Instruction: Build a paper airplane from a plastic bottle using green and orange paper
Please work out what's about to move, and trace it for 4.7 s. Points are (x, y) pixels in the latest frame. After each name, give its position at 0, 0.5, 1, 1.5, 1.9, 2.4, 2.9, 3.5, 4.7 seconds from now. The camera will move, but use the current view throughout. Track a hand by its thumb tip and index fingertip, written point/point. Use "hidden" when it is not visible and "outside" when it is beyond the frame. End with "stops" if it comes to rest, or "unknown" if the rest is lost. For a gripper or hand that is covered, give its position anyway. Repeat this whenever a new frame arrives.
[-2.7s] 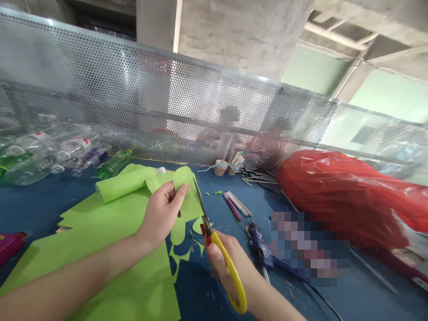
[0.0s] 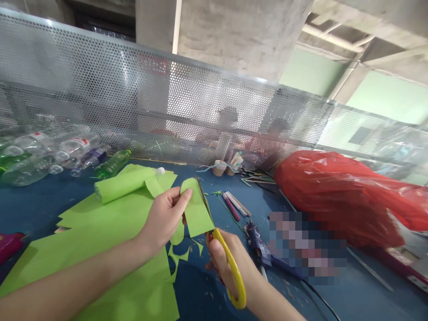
yellow and red scissors: (215, 234) (220, 219) (231, 211) (229, 211) (216, 225) stops
green paper piece with one rounded end: (197, 208) (198, 207) (197, 220) (188, 198) (189, 185) (190, 185) (185, 177) (191, 184) (192, 187)
left hand: (193, 191)/(188, 207) (195, 194)/(190, 209) (197, 211)/(199, 203) (195, 204)/(189, 203) (194, 191)/(188, 196) (194, 192)/(191, 201) (189, 183)/(190, 185) (193, 190)/(188, 201) (196, 192)/(192, 203)
right hand: (208, 239)/(213, 254) (215, 216)/(215, 240) (210, 219)/(222, 218) (231, 200)/(216, 221) (210, 222)/(208, 241) (209, 227)/(204, 244) (216, 216)/(209, 243) (210, 221)/(208, 250) (210, 227)/(216, 248)

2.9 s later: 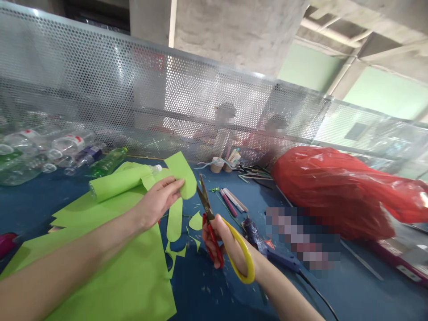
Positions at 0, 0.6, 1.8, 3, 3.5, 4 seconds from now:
green paper piece with one rounded end: (181, 174) (187, 181) stops
left hand: (185, 180)/(187, 182) (189, 186)/(185, 198) (193, 189)/(189, 200) stops
right hand: (213, 212)/(206, 240) (206, 218)/(205, 246) (207, 223)/(213, 243) (206, 223)/(215, 244) (204, 223)/(214, 244) (203, 223)/(213, 244)

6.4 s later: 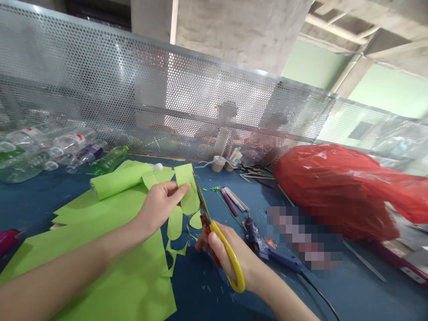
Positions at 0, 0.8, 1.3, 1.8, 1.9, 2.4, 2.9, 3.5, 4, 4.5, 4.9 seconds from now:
yellow and red scissors: (209, 225) (210, 225) (209, 224) (208, 224) (207, 225) (209, 225) (213, 225) (214, 225) (214, 225) (213, 221) (213, 214)
green paper piece with one rounded end: (189, 190) (189, 191) (188, 191) (187, 191) (187, 191) (190, 198) (195, 205) (196, 205) (196, 205) (194, 205) (191, 205)
left hand: (191, 186)/(184, 202) (191, 187)/(188, 201) (192, 187)/(187, 201) (190, 183)/(187, 193) (190, 185)/(187, 195) (193, 189)/(187, 202) (197, 193)/(188, 208) (199, 193)/(191, 207) (199, 192)/(191, 207) (198, 193)/(193, 204) (191, 195)/(187, 196)
right hand: (205, 232)/(205, 247) (205, 229)/(211, 244) (204, 227)/(211, 243) (203, 227)/(211, 247) (204, 230)/(209, 251) (207, 230)/(206, 250) (211, 230)/(206, 247) (208, 227)/(211, 247) (208, 225)/(212, 246) (206, 218)/(208, 239) (214, 224)/(219, 223)

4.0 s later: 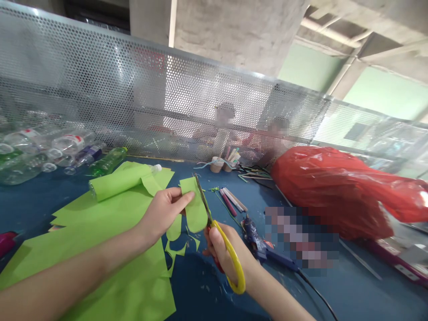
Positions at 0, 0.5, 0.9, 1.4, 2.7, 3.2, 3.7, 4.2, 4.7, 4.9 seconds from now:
yellow and red scissors: (212, 225) (211, 221) (211, 214) (217, 233) stops
green paper piece with one rounded end: (194, 205) (193, 205) (190, 205) (200, 209) (198, 244) (197, 257) stops
green paper strip with two rounded ends: (175, 228) (175, 228) (175, 228) (175, 228) (175, 214) (199, 215) (206, 222) (207, 221) (205, 225) (205, 227)
left hand: (198, 193)/(190, 208) (197, 193)/(192, 205) (190, 195)/(186, 196) (197, 207)/(188, 203) (174, 215)/(185, 198) (202, 219)/(196, 188) (200, 210)/(202, 207) (205, 217)/(203, 209) (201, 213)/(203, 209) (199, 212)/(202, 209)
right hand: (206, 225)/(210, 246) (205, 218)/(206, 239) (213, 224)/(217, 224) (208, 208)/(210, 208) (203, 225)/(201, 218) (202, 217)/(203, 211) (209, 214)/(202, 211) (205, 216)/(201, 211) (208, 217)/(201, 213) (208, 217)/(200, 215)

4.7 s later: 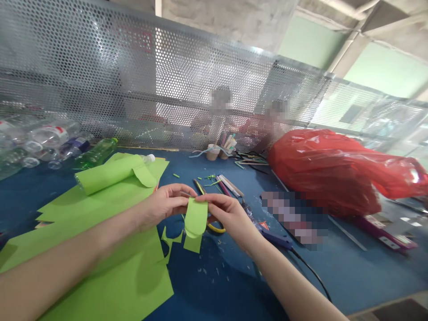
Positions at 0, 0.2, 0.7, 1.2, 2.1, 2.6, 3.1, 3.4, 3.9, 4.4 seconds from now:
green paper strip with two rounded ends: (197, 214) (196, 215) (195, 216) (194, 220) (196, 225) (193, 213) (193, 199) (194, 198) (196, 204) (197, 196)
left hand: (196, 200)/(198, 196) (194, 200)/(197, 196) (195, 207)/(197, 191) (197, 210)/(198, 200) (198, 205)/(195, 209) (195, 197)/(192, 195) (190, 189)/(193, 192) (192, 189)/(193, 191) (197, 199)/(197, 197) (196, 195)/(190, 185)
right hand: (204, 204)/(196, 201) (203, 204)/(195, 203) (205, 194)/(201, 200) (196, 204)/(202, 210) (198, 202)/(202, 211) (199, 204)/(195, 200) (199, 202)/(193, 198) (201, 199)/(196, 197) (204, 197)/(207, 195) (201, 203)/(200, 202)

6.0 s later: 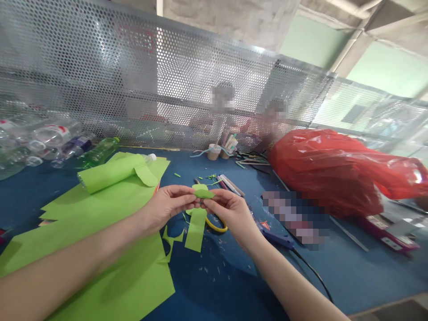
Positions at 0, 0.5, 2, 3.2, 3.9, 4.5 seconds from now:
green paper strip with two rounded ends: (202, 193) (200, 193) (206, 194) (185, 188) (184, 195) (183, 192)
left hand: (198, 197)/(197, 193) (199, 196)/(197, 193) (200, 199)/(197, 202) (186, 192)/(181, 191) (181, 203)/(181, 202) (198, 210)/(194, 192)
right hand: (203, 200)/(203, 195) (205, 199)/(203, 195) (206, 201)/(212, 210) (205, 215)/(204, 212) (204, 213)/(200, 207) (203, 200)/(195, 194)

